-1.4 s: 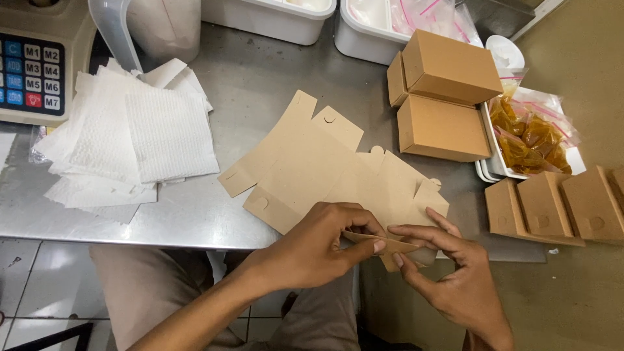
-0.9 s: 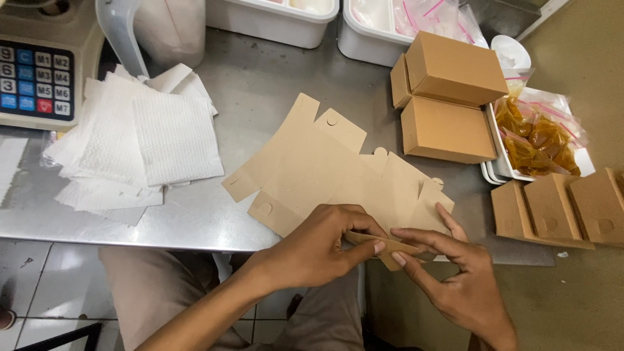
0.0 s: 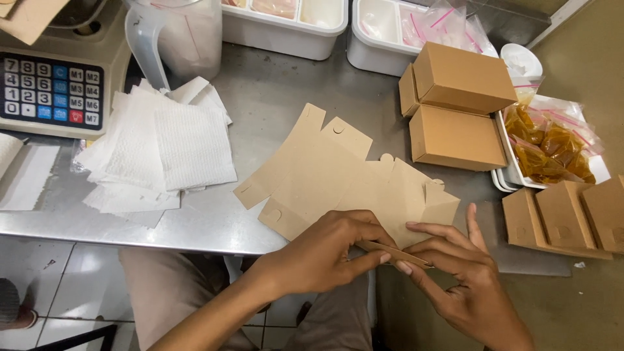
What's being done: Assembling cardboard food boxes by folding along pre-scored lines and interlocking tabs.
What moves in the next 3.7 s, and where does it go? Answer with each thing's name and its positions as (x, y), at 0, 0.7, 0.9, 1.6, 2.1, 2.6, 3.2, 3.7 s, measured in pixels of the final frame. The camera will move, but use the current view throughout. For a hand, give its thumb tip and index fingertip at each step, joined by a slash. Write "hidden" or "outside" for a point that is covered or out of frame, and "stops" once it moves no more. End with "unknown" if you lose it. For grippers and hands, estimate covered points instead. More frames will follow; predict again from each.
brown die-cut cardboard box blank: (351, 192) (339, 208) (337, 196) (322, 179) (301, 162) (290, 148) (299, 151) (300, 149)
left hand: (389, 255)/(401, 257) (291, 279)/(302, 272) (259, 245)/(259, 245) (192, 196)/(236, 163) (246, 237)/(240, 213) (252, 229)/(233, 235) (253, 227)/(227, 203) (251, 215)/(242, 195)
right hand: (403, 271)/(395, 263) (416, 225)/(407, 205) (427, 220)/(422, 210) (332, 248)/(315, 250) (277, 208)/(273, 209) (267, 191)/(258, 195) (268, 203)/(255, 185) (271, 196)/(260, 181)

